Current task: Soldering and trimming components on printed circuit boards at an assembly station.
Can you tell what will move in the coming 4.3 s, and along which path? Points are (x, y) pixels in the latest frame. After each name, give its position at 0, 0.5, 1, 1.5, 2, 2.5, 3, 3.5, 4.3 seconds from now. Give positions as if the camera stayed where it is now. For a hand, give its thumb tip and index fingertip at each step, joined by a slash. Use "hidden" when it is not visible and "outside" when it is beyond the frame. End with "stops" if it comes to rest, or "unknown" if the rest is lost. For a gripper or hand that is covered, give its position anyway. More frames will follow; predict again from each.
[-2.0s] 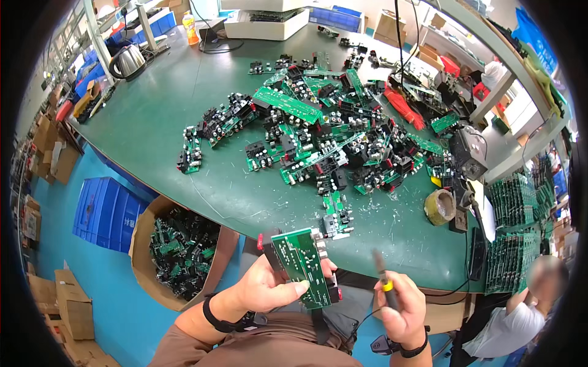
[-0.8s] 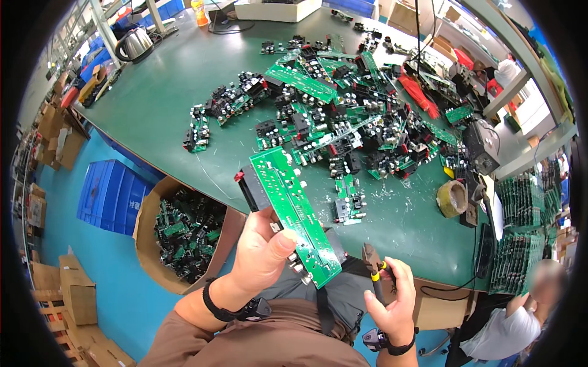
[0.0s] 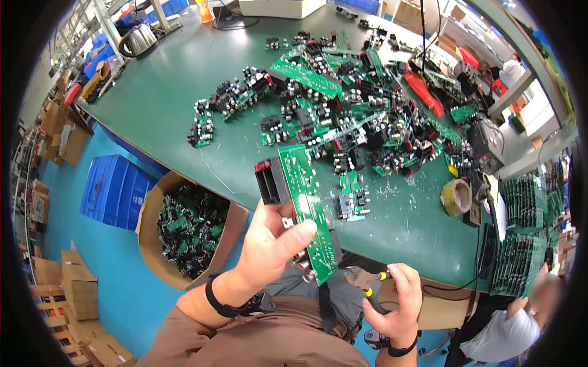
long green circuit board: (306, 213) (314, 214) (319, 218) (318, 228) (352, 233) (366, 213) (363, 210) stops
yellow and black cutting pliers: (370, 284) (354, 289) (352, 292) (405, 229) stops
thin solder wire: (223, 185) (223, 185) (223, 185) (223, 185) (223, 185) (223, 185) (272, 197) (318, 190) (332, 216)
black-handled soldering iron: (491, 202) (491, 202) (491, 202) (491, 202) (491, 202) (491, 202) (491, 202) (491, 202) (422, 231)
left hand: (310, 230)/(301, 190) (322, 231)/(306, 191) (323, 229)/(313, 190) (284, 241)/(328, 211) (346, 240)/(347, 208) (271, 198)/(263, 185) (265, 206)/(266, 201) (306, 205)/(313, 192) (320, 226)/(329, 215)
right hand: (367, 301)/(390, 269) (360, 298)/(379, 274) (358, 303)/(368, 278) (400, 252)/(423, 232) (332, 290)/(365, 245) (357, 256)/(383, 228) (463, 256)/(476, 239) (507, 229)/(496, 220) (433, 301)/(439, 271)

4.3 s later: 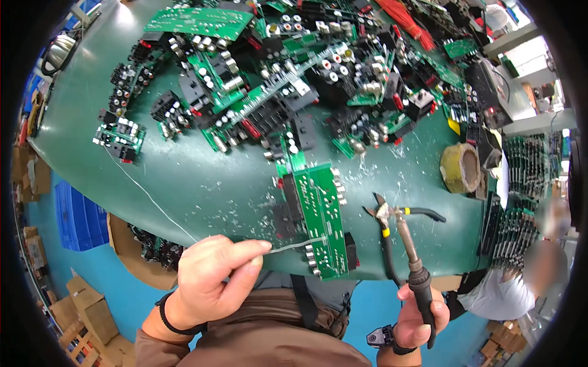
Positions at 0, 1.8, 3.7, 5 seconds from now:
thin solder wire: (266, 252) (312, 283) (226, 201) hidden
black-handled soldering iron: (418, 275) (379, 312) (355, 253) (449, 264)
left hand: (256, 258)/(264, 245) (295, 283)/(300, 276) (257, 209)/(254, 209) (300, 213)/(296, 165)
right hand: (421, 339)/(435, 301) (374, 338)/(391, 320) (386, 315)/(411, 281) (430, 310)/(447, 279)

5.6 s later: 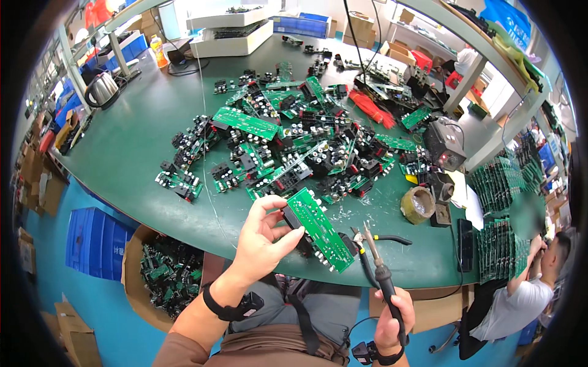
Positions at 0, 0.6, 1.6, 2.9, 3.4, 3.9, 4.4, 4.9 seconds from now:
long green circuit board: (319, 229) (304, 260) (305, 260) (221, 239) (220, 247) (214, 251) (219, 244) (232, 242)
black-handled soldering iron: (383, 274) (289, 335) (293, 333) (342, 322) (337, 320) (338, 320) (358, 319) (328, 331)
left hand: (302, 234)/(288, 205) (284, 281)/(252, 247) (287, 282)/(246, 254) (185, 252)/(153, 199) (184, 260)/(146, 205) (177, 263)/(143, 204) (178, 253)/(150, 198) (191, 216)/(191, 169)
right hand: (388, 326)/(394, 297) (333, 356)/(338, 350) (322, 354)/(326, 350) (354, 362)/(366, 338) (343, 359)/(358, 340) (337, 350)/(348, 346) (348, 358)/(364, 341) (378, 359)/(372, 335)

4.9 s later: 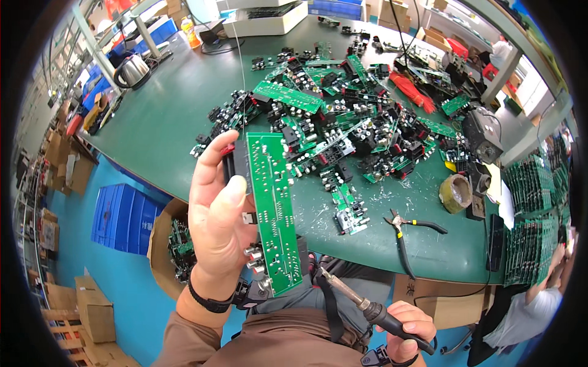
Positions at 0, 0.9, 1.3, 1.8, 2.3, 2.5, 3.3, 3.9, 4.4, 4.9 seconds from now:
long green circuit board: (273, 213) (282, 211) (283, 210) (282, 212) (271, 236) (285, 236) (290, 246) (302, 263) (311, 276) (312, 275)
yellow and black cutting pliers: (404, 228) (404, 228) (404, 228) (404, 228) (404, 228) (404, 228) (408, 233) (376, 261) stops
black-handled soldering iron: (375, 313) (360, 311) (358, 312) (385, 305) (504, 213) (501, 204) (493, 192) stops
left hand: (232, 181)/(233, 134) (247, 173)/(243, 132) (252, 175)/(244, 133) (245, 180)/(241, 140) (245, 209)/(251, 174) (258, 217)/(258, 175) (261, 246)/(253, 192) unknown
right hand: (405, 351)/(403, 324) (402, 345)/(391, 320) (394, 353)/(387, 324) (412, 346)/(410, 316) (511, 221)/(507, 218) (509, 211)/(505, 210) (420, 260)/(433, 222) (384, 284)/(400, 241) (385, 285)/(400, 245) (382, 284)/(392, 249)

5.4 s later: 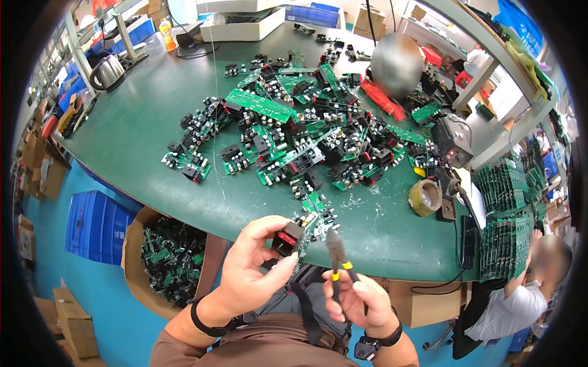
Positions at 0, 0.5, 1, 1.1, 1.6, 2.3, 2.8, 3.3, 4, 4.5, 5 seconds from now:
long green circuit board: (299, 246) (262, 237) (242, 243) (207, 243) hidden hidden hidden hidden hidden hidden hidden
yellow and black cutting pliers: (341, 268) (389, 240) (385, 231) (387, 231) (384, 230) (380, 231) (381, 231) (406, 234) (370, 257) (341, 279) (339, 280)
long green circuit board: (301, 154) (301, 154) (301, 154) (301, 154) (301, 154) (301, 154) (303, 134) (343, 243) (324, 260) (296, 275) (301, 268)
left hand: (292, 259)/(283, 219) (226, 231)/(214, 189) (203, 238)/(194, 194) (179, 237)/(166, 202) (184, 243)/(175, 225) (309, 192)/(296, 154) (291, 163)/(284, 140) (297, 266)/(310, 249) (306, 288)/(287, 218) (291, 290)/(291, 236) (303, 290)/(297, 236)
right hand: (362, 284)/(328, 270) (391, 257)/(383, 240) (383, 249)/(385, 226) (386, 248)/(389, 224) (376, 245)/(381, 220) (362, 248)/(369, 223) (362, 248)/(368, 224) (390, 269)/(374, 234) (359, 293)/(348, 257) (328, 301)/(347, 259) (328, 302)/(337, 266)

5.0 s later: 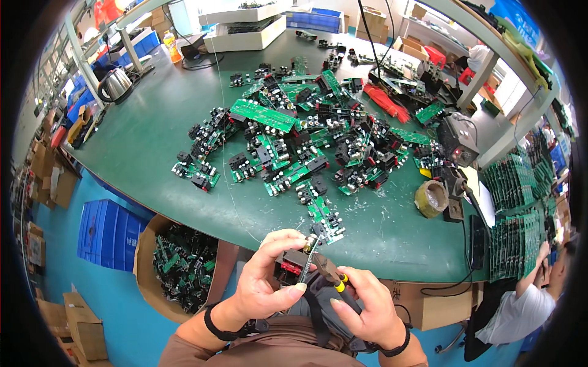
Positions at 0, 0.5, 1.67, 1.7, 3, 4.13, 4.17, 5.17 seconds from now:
yellow and black cutting pliers: (339, 282) (373, 249) (348, 285) (356, 272) (381, 232) stops
thin solder wire: (241, 217) (241, 217) (241, 217) (241, 217) (241, 217) (278, 247) (283, 248) (297, 255)
black-handled soldering iron: (470, 196) (470, 196) (470, 196) (470, 196) (470, 196) (470, 196) (470, 196) (457, 216)
long green circuit board: (304, 271) (289, 269) (267, 245) (268, 245) (318, 246) (342, 230) stops
left hand: (305, 291)/(299, 239) (260, 250)/(292, 226) (216, 219)/(268, 202) (216, 219)/(268, 201) (293, 229)/(304, 211) (266, 256)/(263, 255) (271, 260)/(267, 258) (284, 266)/(281, 264)
right hand: (332, 304)/(341, 268) (372, 267)/(358, 246) (344, 304)/(356, 269) (350, 294)/(365, 260) (314, 304)/(338, 254) (395, 272)/(417, 238) (422, 263)/(438, 235) (450, 257)/(455, 248)

